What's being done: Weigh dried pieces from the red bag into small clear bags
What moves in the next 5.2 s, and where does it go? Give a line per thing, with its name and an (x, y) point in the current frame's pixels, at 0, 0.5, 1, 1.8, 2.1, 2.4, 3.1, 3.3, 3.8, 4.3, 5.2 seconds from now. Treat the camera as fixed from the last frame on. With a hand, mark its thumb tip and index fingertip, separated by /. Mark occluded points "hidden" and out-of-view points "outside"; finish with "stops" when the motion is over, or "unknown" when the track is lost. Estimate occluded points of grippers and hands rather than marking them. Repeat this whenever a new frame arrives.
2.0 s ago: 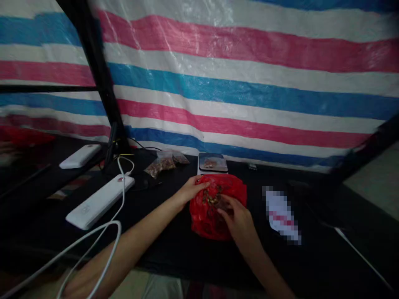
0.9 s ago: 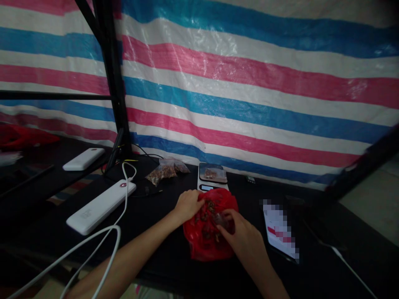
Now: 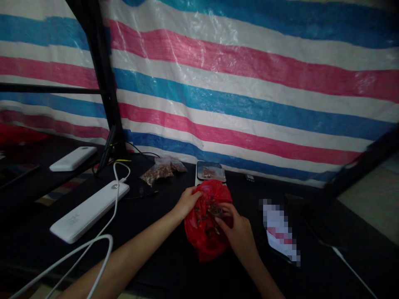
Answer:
red plastic bag of dried pieces: (208, 219) (206, 220) (210, 234) (210, 234) (210, 234) (210, 234) (210, 234) (210, 234) (210, 234) (209, 244) (203, 245)
small clear plastic cup: (221, 213) (222, 210) (237, 160) (237, 170) (235, 168) (231, 168) (232, 167) (233, 169) (238, 174) (217, 220) (236, 186)
small clear zip bag, partly filled: (211, 173) (211, 173) (211, 173) (219, 171) (221, 166) (219, 167) (219, 168) (220, 167) (210, 172) stops
left hand: (205, 192)/(207, 192) (203, 190)/(206, 192) (197, 193)/(199, 189) (224, 178)/(224, 167) (228, 172)/(227, 164) (227, 174)/(226, 164) (228, 175)/(229, 166) (228, 176)/(229, 166) (221, 160)/(222, 150) (212, 217)/(217, 201) (209, 224)/(212, 192)
right hand: (219, 218)/(218, 207) (219, 217)/(221, 205) (238, 163)/(240, 155) (239, 170)/(239, 168) (238, 170)/(236, 165) (235, 170)/(237, 166) (237, 169)/(237, 162) (240, 169)/(240, 163) (244, 172)/(239, 172) (224, 222)/(220, 202) (235, 186)/(237, 185)

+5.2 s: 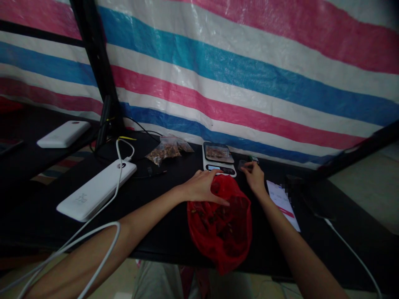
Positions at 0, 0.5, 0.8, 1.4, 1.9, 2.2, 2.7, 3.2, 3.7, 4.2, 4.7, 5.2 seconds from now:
red plastic bag of dried pieces: (219, 221) (216, 225) (214, 221) (211, 218) (216, 201) (219, 204) (220, 206) (219, 204) (212, 192) (209, 194) (208, 193) (219, 199)
small clear plastic cup: (244, 167) (245, 171) (245, 171) (245, 171) (248, 169) (246, 169) (248, 164) (231, 197) (221, 182) (221, 183) (224, 181) (231, 180)
left hand: (224, 202)/(224, 173) (222, 210)/(216, 192) (220, 204)/(213, 189) (215, 206)/(215, 189) (216, 182)/(211, 171) (215, 185)/(216, 176) (216, 180)/(215, 173) (217, 172)/(217, 174) (209, 167)/(206, 170) (207, 172)/(206, 167) (206, 167)/(208, 165) (219, 188)/(222, 178)
right hand: (242, 167)/(244, 166) (235, 154)/(233, 150) (232, 153)/(232, 153) (233, 148)/(228, 148) (244, 172)/(247, 163) (242, 170)/(245, 161) (250, 168)/(252, 158) (235, 204)/(229, 190) (224, 185)/(219, 177) (221, 187)/(215, 177) (218, 187)/(217, 176) (234, 187)/(228, 174)

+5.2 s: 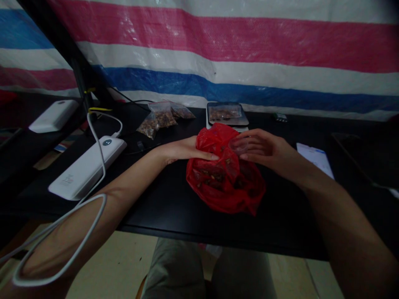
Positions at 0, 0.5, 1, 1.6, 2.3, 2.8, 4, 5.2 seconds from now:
red plastic bag of dried pieces: (224, 171) (225, 176) (233, 191) (230, 181) (230, 181) (230, 181) (230, 181) (230, 192)
small clear plastic cup: (239, 147) (252, 137) (278, 89) (279, 97) (275, 91) (283, 89) (289, 83) (242, 157)
small clear zip bag, partly filled: (226, 113) (226, 113) (226, 113) (236, 112) (246, 105) (250, 109) (237, 103) (226, 111)
left hand: (220, 159)/(227, 146) (215, 162)/(222, 141) (227, 138)/(225, 149) (242, 120)/(243, 106) (262, 95)/(267, 91) (263, 104)/(270, 98) (247, 87)/(254, 81) (222, 180)/(239, 124)
right hand: (243, 157)/(237, 139) (256, 146)/(252, 121) (285, 92)/(284, 81) (289, 98)/(282, 96) (285, 92)/(285, 80) (292, 91)/(293, 79) (295, 89)/(299, 78) (242, 170)/(246, 140)

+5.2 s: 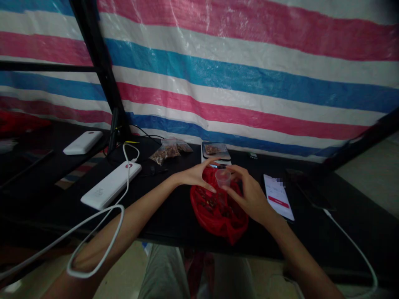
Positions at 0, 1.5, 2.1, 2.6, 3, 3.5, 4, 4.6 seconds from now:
red plastic bag of dried pieces: (218, 206) (218, 189) (221, 183) (214, 178) (214, 180) (213, 183) (211, 187) (212, 180)
small clear plastic cup: (223, 178) (225, 196) (225, 189) stops
left hand: (212, 194)/(222, 159) (209, 177)/(213, 172) (213, 171)/(214, 164) (211, 167)/(212, 164) (211, 170)/(212, 160) (213, 191)/(210, 167) (211, 188)/(211, 185) (218, 177)/(217, 175)
right hand: (223, 186)/(225, 168) (227, 199)/(224, 195) (228, 192)/(223, 183) (222, 193)/(218, 181) (227, 191)/(224, 180) (231, 192)/(222, 184) (228, 191)/(219, 184) (226, 194)/(221, 184)

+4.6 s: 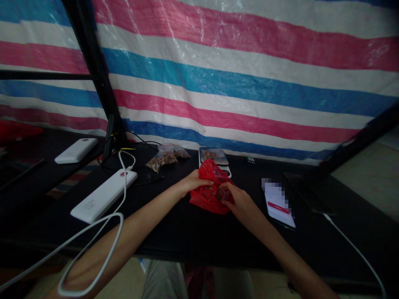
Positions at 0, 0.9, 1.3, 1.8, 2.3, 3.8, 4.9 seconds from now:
red plastic bag of dried pieces: (210, 187) (212, 188) (212, 186) (213, 186) (212, 184) (221, 202) (221, 202)
small clear plastic cup: (224, 194) (230, 192) (227, 188) (230, 187) (235, 184) (233, 152) (240, 146)
small clear zip bag, partly filled: (213, 154) (213, 154) (213, 154) (213, 154) (213, 154) (219, 154) (229, 153)
left hand: (216, 184)/(215, 182) (204, 186)/(205, 189) (209, 185)/(213, 182) (212, 184)/(215, 177) (204, 184)/(208, 166) (222, 159)/(221, 149) (237, 154)/(235, 150)
right hand: (226, 201)/(219, 191) (235, 198)/(228, 189) (230, 194)/(226, 185) (228, 193)/(225, 182) (231, 189)/(232, 179) (239, 154)/(238, 151) (246, 148)/(245, 141)

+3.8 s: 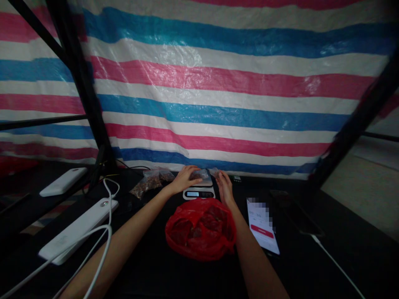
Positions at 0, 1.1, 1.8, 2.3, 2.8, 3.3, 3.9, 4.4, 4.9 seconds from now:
red plastic bag of dried pieces: (200, 229) (200, 229) (200, 229) (200, 229) (190, 235) (189, 234) (188, 240) stops
small clear plastic cup: (214, 173) (217, 168) (223, 168) (228, 171) (216, 222) (216, 223) (215, 223) stops
left hand: (202, 181)/(202, 171) (214, 176)/(215, 171) (204, 176)/(204, 170) (215, 215)/(220, 194) (202, 207)/(204, 205) (205, 204)/(204, 201) (207, 221)/(206, 208) (207, 215)/(208, 209) (209, 213)/(208, 211)
right hand: (220, 175)/(220, 172) (221, 169)/(222, 163) (225, 170)/(227, 165) (234, 176)/(236, 171) (219, 225)/(214, 210) (214, 224)/(212, 215) (212, 226)/(213, 217) stops

